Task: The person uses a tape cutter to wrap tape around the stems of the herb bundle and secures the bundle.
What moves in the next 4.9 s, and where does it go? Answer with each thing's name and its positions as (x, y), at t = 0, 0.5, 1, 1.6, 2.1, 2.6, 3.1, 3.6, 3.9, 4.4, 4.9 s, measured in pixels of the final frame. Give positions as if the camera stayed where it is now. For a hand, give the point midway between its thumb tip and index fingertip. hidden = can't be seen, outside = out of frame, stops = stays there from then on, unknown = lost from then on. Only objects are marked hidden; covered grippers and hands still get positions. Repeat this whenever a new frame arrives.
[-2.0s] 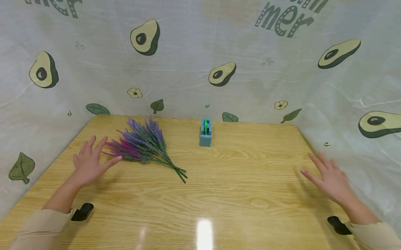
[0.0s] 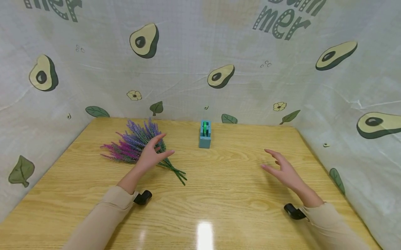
left hand: (169, 142) (176, 141) (182, 141) (191, 140) (197, 138) (201, 135) stops
right hand: (266, 159) (258, 157) (250, 156) (242, 153) (231, 150) (219, 147) (212, 138) (207, 136) stops

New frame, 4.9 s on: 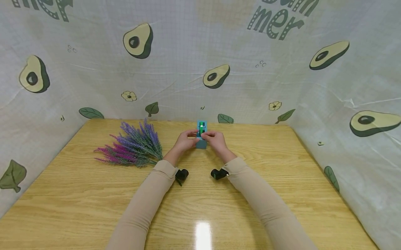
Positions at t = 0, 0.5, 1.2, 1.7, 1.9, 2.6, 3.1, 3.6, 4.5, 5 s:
left hand: (200, 135) (200, 135) (200, 135) (199, 135) (199, 135) (199, 135) (200, 135) (199, 135) (181, 139) (174, 159)
right hand: (202, 135) (204, 135) (203, 147) (204, 153) (204, 157) (203, 169) (203, 178) (205, 182) stops

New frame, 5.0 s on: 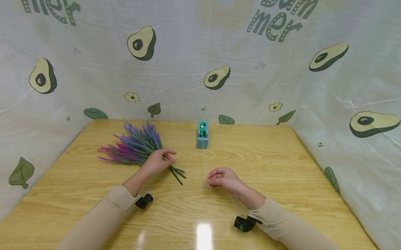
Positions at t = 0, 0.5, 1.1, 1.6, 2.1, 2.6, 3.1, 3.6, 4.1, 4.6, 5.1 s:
bundle of purple and magenta lavender sprigs: (140, 148) (141, 147) (161, 141) (161, 140) (161, 140) (160, 143) (158, 149) (168, 158) (185, 165) (207, 162) (229, 167)
left hand: (175, 159) (172, 171) (155, 169) (147, 170) (141, 165) (133, 172) (120, 181) (118, 192) (133, 191) (160, 185) (185, 177)
right hand: (208, 182) (208, 182) (207, 182) (208, 183) (208, 182) (210, 178) (212, 162) (215, 139) (222, 122) (222, 119) (221, 125)

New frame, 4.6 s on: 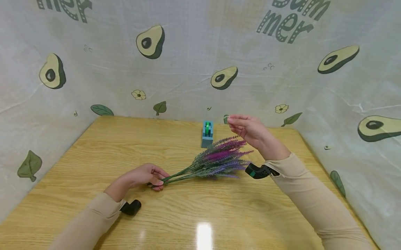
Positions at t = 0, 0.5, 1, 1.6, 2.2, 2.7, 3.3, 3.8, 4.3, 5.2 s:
bundle of purple and magenta lavender sprigs: (212, 162) (235, 167) (243, 172) (243, 181) (241, 166) (253, 153) (253, 151) (252, 155) (255, 159) (260, 163)
left hand: (165, 183) (190, 175) (205, 172) (205, 182) (209, 174) (206, 174) (207, 169) (210, 162) stops
right hand: (230, 119) (228, 125) (225, 135) (223, 143) (222, 144) (221, 146) (218, 160) (217, 166) (215, 170) (213, 177)

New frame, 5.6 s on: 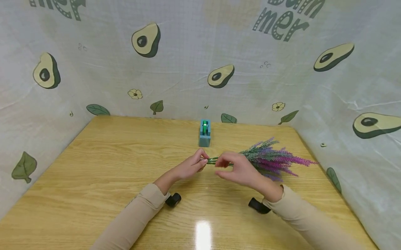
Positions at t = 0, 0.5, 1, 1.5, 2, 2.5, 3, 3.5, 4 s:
right hand: (216, 174) (221, 165) (221, 170) (219, 166) (218, 165) stops

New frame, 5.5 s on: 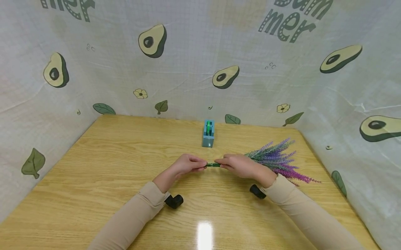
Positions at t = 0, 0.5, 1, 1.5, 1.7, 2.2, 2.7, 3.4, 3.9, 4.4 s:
bundle of purple and magenta lavender sprigs: (268, 160) (268, 161) (269, 159) (270, 163) (267, 163) (266, 162) (263, 162) (263, 160) (260, 156) (261, 158)
left hand: (207, 165) (208, 166) (210, 165) (209, 162) (208, 161) (208, 160) (206, 157) stops
right hand: (219, 166) (220, 167) (221, 168) (220, 165) (218, 164) (218, 165) (218, 163) (217, 160) (218, 158) (216, 156)

